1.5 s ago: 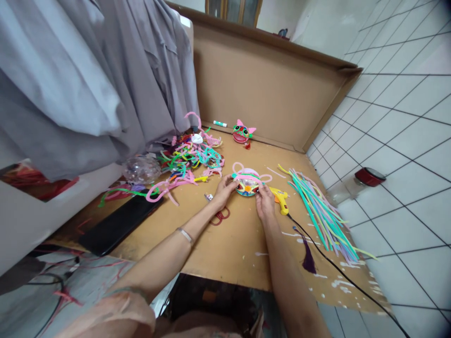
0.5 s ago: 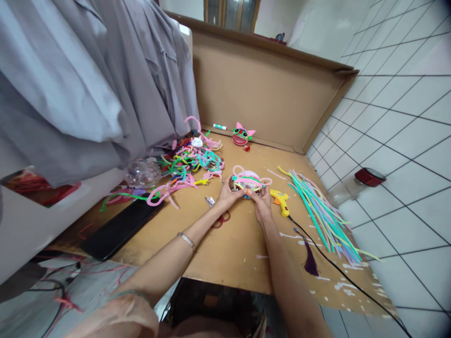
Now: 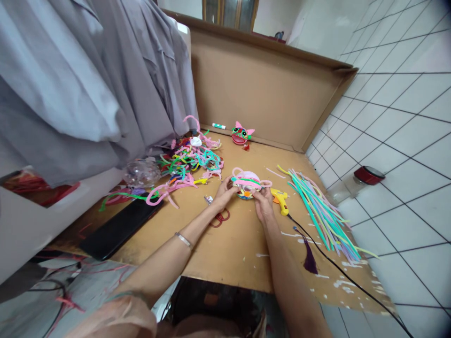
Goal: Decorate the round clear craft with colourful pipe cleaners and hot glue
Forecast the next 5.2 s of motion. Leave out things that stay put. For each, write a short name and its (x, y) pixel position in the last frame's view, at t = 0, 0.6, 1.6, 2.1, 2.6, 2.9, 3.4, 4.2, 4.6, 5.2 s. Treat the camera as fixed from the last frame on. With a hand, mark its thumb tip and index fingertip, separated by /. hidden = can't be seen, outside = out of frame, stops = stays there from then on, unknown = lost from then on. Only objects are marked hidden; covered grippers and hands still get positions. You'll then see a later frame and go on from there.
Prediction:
short red pipe cleaner: hidden hidden hidden (220, 194) (220, 194) (220, 194) (220, 194) (227, 186) (247, 200) (269, 199)
left hand: (240, 188)/(239, 177) (241, 182)/(239, 180) (232, 179)/(224, 170) (255, 207)/(243, 215) (262, 231)/(252, 239) (256, 221)/(249, 231) (235, 199)/(238, 201) (227, 189)/(232, 187) (244, 207)/(250, 205) (239, 205)/(240, 207)
right hand: (252, 191)/(261, 185) (250, 188)/(261, 177) (260, 186)/(272, 181) (258, 195)/(255, 207) (247, 216)/(250, 226) (249, 219)/(245, 222) (254, 223)/(248, 225) (248, 224)/(244, 229) (252, 211)/(247, 202) (284, 198)/(279, 198)

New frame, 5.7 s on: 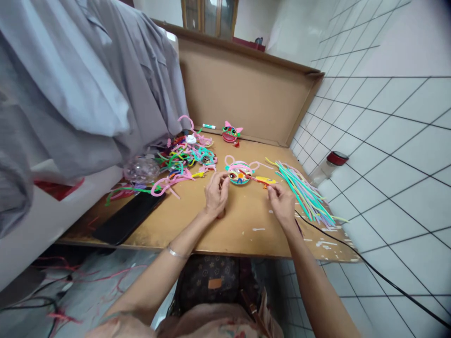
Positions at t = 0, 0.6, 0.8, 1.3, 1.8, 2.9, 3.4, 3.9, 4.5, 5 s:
short red pipe cleaner: (265, 184) (247, 177) (244, 173) (230, 174) (238, 175) (237, 166) (241, 166) stops
left hand: (229, 179)/(231, 177) (245, 174)/(243, 177) (238, 171)/(239, 178) (231, 170)/(228, 176) (238, 174)/(235, 179) (238, 168)/(238, 171) (240, 169)/(239, 172) (241, 168)/(240, 171) stops
right hand: (269, 186)/(265, 190) (259, 183)/(256, 185) (254, 176)/(252, 177) (239, 185)/(234, 188) (247, 180)/(247, 182) (246, 167)/(247, 166) (243, 167)/(243, 163) (244, 166)/(244, 161) (245, 170)/(244, 169) (243, 172)/(242, 172)

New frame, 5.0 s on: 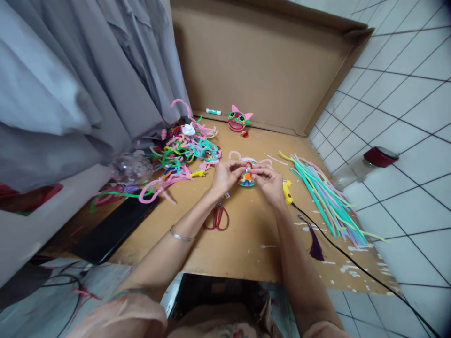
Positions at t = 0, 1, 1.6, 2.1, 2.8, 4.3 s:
short red pipe cleaner: (249, 166) (253, 165) (251, 191) (248, 199) (249, 195) (267, 195)
left hand: (246, 169)/(246, 167) (247, 170)/(247, 166) (248, 193)/(250, 196) (244, 200)/(239, 209) (238, 192)/(232, 200) (236, 191)/(232, 202)
right hand: (251, 174)/(250, 174) (251, 170)/(251, 170) (254, 195)/(250, 196) (256, 195)/(253, 201) (260, 191)/(264, 203) (281, 190)/(283, 202)

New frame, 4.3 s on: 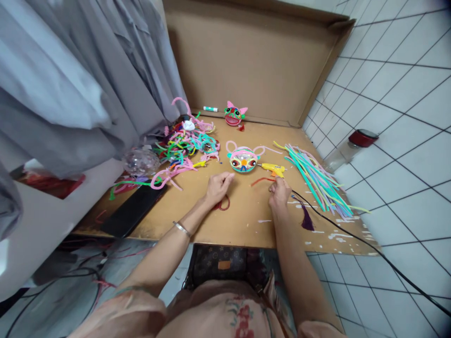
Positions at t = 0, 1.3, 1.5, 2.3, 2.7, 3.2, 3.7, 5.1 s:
short red pipe cleaner: (263, 179) (242, 183) (244, 183) (246, 181) (252, 171) (242, 176) (241, 176) (238, 180)
left hand: (234, 176)/(231, 187) (241, 184)/(240, 188) (242, 183)/(241, 187) (241, 182)/(239, 187) (232, 174)/(231, 181) (226, 172)/(228, 170) (223, 170)/(222, 175) (204, 163)/(209, 156)
right hand: (275, 174)/(277, 185) (248, 182)/(245, 178) (247, 182)/(245, 183) (253, 180)/(252, 184) (271, 175)/(269, 179) (259, 177)/(258, 177) (256, 181)/(254, 181) (251, 184)/(247, 184)

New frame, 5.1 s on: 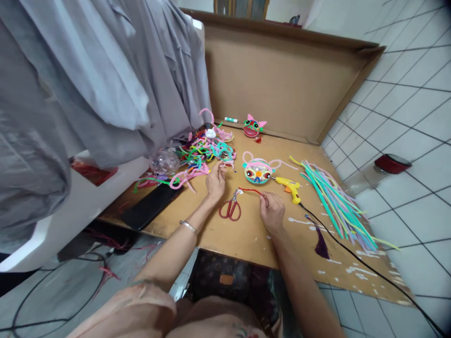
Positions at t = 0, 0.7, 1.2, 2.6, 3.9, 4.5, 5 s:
short red pipe cleaner: (252, 191) (248, 184) (239, 179) (216, 183) stops
left hand: (220, 170)/(226, 163) (245, 184)/(247, 184) (235, 179)/(239, 179) (246, 174)/(250, 173) (200, 146)/(200, 146) (200, 145)/(202, 144) (198, 131)/(199, 133)
right hand: (263, 196)/(260, 195) (252, 190)/(248, 189) (254, 188)/(250, 188) (274, 177)/(270, 175) (268, 191)/(263, 189) (273, 192)/(271, 190) (273, 196)/(271, 195)

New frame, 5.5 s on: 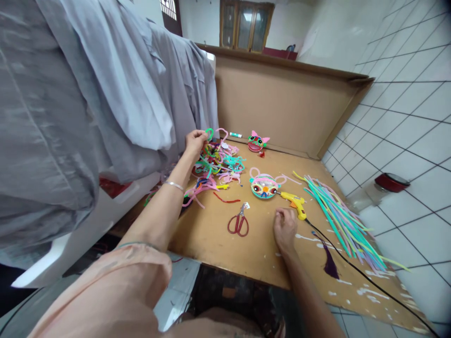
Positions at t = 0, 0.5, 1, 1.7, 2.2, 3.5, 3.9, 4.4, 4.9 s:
green pipe cleaner: (209, 134) (233, 159) (234, 148) (243, 169) (245, 192) (250, 197) (248, 196) (246, 196) (253, 197)
left hand: (208, 134)/(205, 136) (227, 160)/(229, 161) (209, 168)/(213, 162) (239, 176)/(238, 172) (239, 175)/(240, 184) (250, 191)/(251, 200) (247, 187)/(247, 197) (242, 184)/(236, 198) (251, 196)/(252, 196)
right hand: (279, 214)/(276, 213) (235, 163)/(230, 156) (243, 145)/(245, 153) (264, 169)/(264, 176) (253, 197)/(254, 205) (251, 203)/(248, 208) (251, 203)/(248, 208) (249, 204)/(246, 208) (256, 201)/(253, 208)

